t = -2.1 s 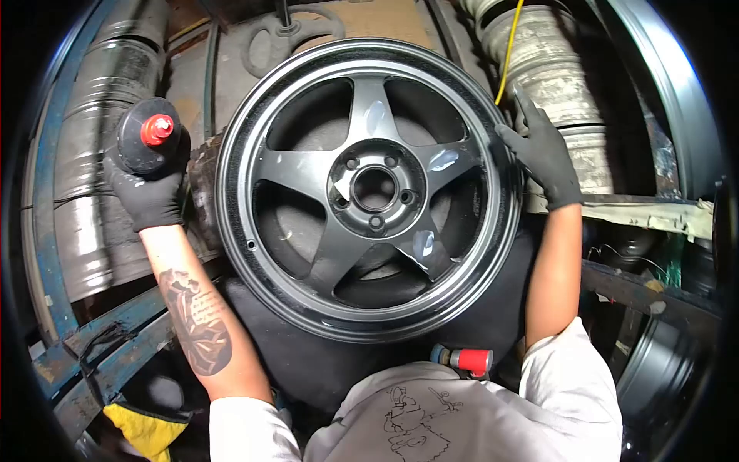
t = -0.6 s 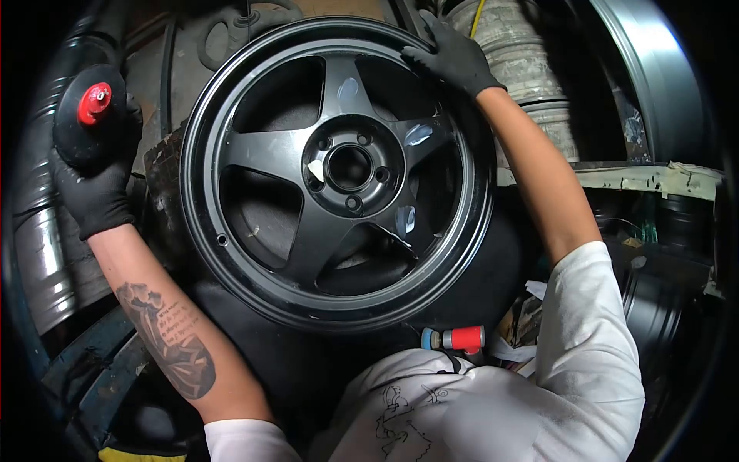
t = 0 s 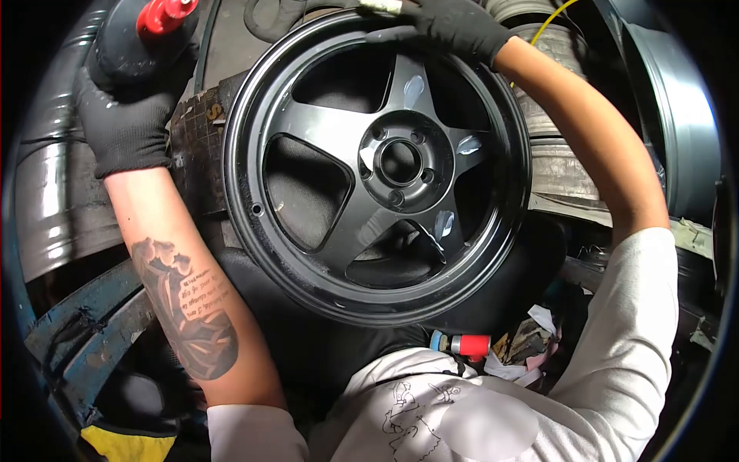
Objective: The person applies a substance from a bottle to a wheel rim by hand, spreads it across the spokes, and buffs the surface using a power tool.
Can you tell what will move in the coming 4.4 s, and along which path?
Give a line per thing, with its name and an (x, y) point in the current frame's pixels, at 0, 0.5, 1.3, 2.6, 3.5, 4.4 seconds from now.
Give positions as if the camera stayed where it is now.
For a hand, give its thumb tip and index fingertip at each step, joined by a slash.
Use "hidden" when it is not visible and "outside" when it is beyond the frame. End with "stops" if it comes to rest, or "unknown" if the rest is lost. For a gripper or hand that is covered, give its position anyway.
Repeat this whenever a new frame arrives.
black bottle with red nozzle: (139, 44) (133, 46) (138, 43) (168, 44) (316, 42) (309, 32)
left hand: (107, 40)/(134, 16) (106, 46)/(130, 19) (125, 32)/(144, 13) (116, 15)/(138, 4) outside outside
right hand: (406, 25)/(360, 36) outside (453, 51)/(458, 9) (507, 136)/(514, 105) (441, 231)/(448, 164) (481, 185)/(464, 128)

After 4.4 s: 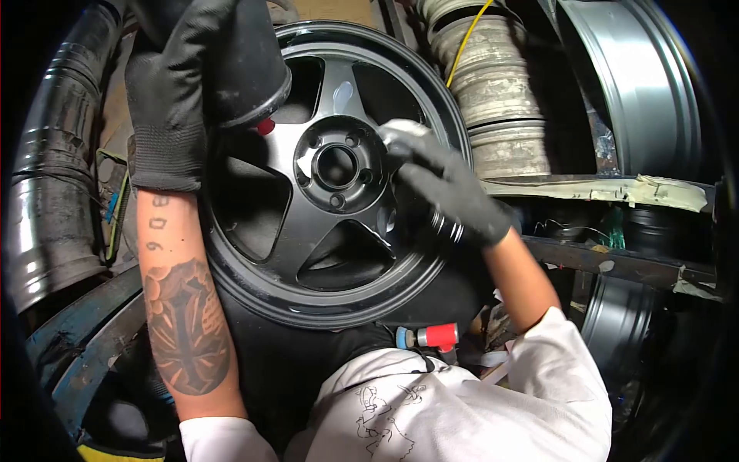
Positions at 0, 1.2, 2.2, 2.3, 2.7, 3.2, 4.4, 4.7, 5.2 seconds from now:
black bottle with red nozzle: (231, 58) (208, 68) (229, 92) (226, 97) (220, 87) hidden (51, 356) (92, 337) (132, 410)
left hand: (179, 12)/(196, 12) outside (138, 1)/outside (136, 3)/outside (126, 14)/outside (117, 38)/(157, 18) (62, 326)/(61, 250) (102, 387)/(95, 294) (161, 438)/(104, 344)
right hand: (410, 174)/(386, 123) (476, 110)/(459, 113) (464, 196)/(435, 161) (459, 218)/(435, 183) (335, 368)/(308, 322) (436, 254)/(424, 212) (414, 349)/(405, 341) (414, 357)/(401, 345) (362, 373)/(356, 367)

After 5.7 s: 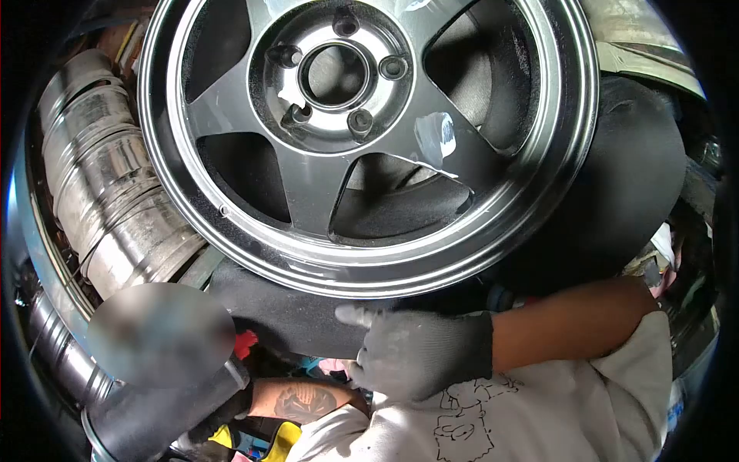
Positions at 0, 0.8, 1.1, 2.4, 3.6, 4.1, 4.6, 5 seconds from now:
black bottle with red nozzle: (162, 404) (222, 374) (299, 344) hidden hidden hidden hidden hidden
small red polisher with blue pad: hidden (528, 324) hidden (495, 314) (338, 289) (440, 239) (446, 217) (485, 174)
left hand: (189, 405)/(153, 363) (238, 389)/(224, 357) (303, 347)/(288, 341) (59, 205)/(60, 174) (28, 216)/(31, 180) (26, 222)/(29, 186) (25, 220)/(30, 183) (50, 180)/(59, 153)
right hand: (377, 375)/(368, 362) (503, 313)/(475, 300) (504, 316)/(508, 308) (499, 356)/(513, 317) (358, 313)/(347, 281) (433, 289)/(458, 233) (440, 275)/(477, 218) (476, 222)/(518, 166)

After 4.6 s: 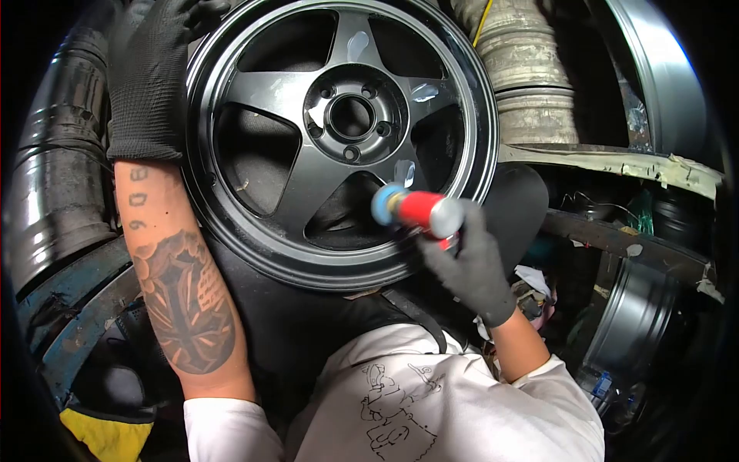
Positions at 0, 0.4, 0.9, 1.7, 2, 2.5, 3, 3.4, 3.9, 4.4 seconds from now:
small red polisher with blue pad: (420, 210) (438, 194) (450, 192) (393, 234) (394, 233) (381, 228) (365, 217) (373, 219) (414, 168) (449, 221)
left hand: outside outside (407, 191)/(373, 185) (372, 179)/(345, 179) (365, 164)/(337, 166) (349, 147)/(322, 144) (336, 135)/(308, 132) (338, 128)/(313, 124) (334, 132)/(311, 115) (332, 128)/(312, 120)
right hand: (421, 238)/(444, 206) (438, 213)/(459, 188) (446, 224)/(467, 193) (403, 267)/(412, 244) (403, 265)/(412, 244) (395, 260)/(401, 239) (383, 245)/(384, 223) (390, 250)/(392, 223) (418, 197)/(439, 163) (444, 244)/(466, 218)

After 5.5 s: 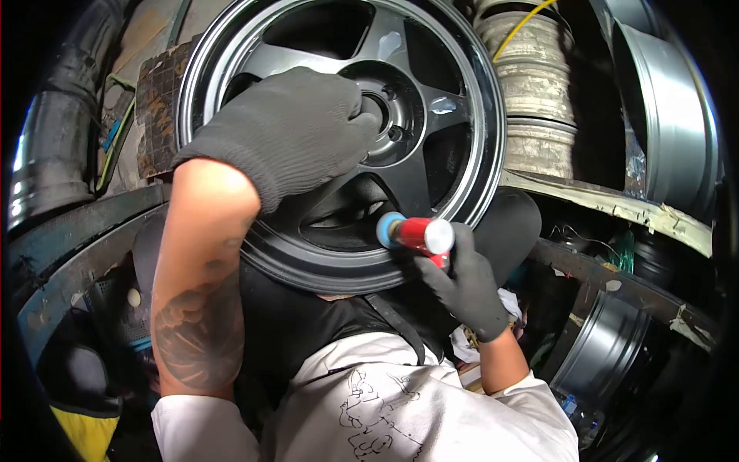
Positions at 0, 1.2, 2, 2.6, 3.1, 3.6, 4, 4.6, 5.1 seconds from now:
small red polisher with blue pad: (418, 234) (399, 239) (428, 214) (449, 199) (410, 251) (404, 247) (337, 246) (445, 217) (490, 107)
left hand: (368, 129)/(342, 108) (373, 117)/(339, 108) (357, 123)/(340, 106) (361, 105)/(335, 97) (363, 112)/(332, 113) (359, 104)/(332, 102) (354, 98)/(337, 86) (326, 82)/(269, 115) (331, 84)/(301, 102)
right hand: (423, 261)/(445, 229) (400, 271)/(417, 249) (423, 248)/(448, 215) (440, 221)/(466, 199) (409, 275)/(429, 245) (405, 276)/(422, 241) (344, 278)/(354, 236) (444, 244)/(456, 214) (487, 124)/(500, 118)

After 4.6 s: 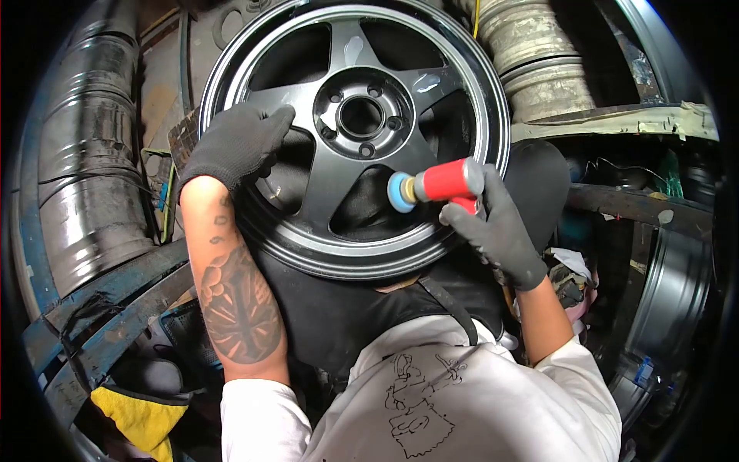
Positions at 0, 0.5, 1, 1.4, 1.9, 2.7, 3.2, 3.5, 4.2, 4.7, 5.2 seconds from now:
small red polisher with blue pad: (445, 184) (463, 67) (437, 72) (440, 82) (434, 64) (368, 26) (292, 78) (239, 99) (328, 48) (387, 44) (498, 90)
left hand: (296, 108)/(269, 147) (305, 106)/(293, 128) (313, 98)/(289, 128) (311, 105)/(290, 133) (355, 95)/(343, 107) (399, 52)/(399, 45) (330, 70)/(355, 71) (266, 79)/(303, 76) (360, 67)/(375, 57) (410, 69)/(421, 72) (478, 169)/(465, 135)
right hand: (447, 210)/(458, 179) (464, 83)/(480, 73) (449, 86)/(464, 65) (452, 100)/(463, 73) (440, 82)/(456, 61) (368, 44)/(389, 16) (305, 96)/(299, 38) (256, 113)/(245, 70) (331, 70)/(340, 18) (394, 64)/(404, 16) (496, 109)/(518, 67)

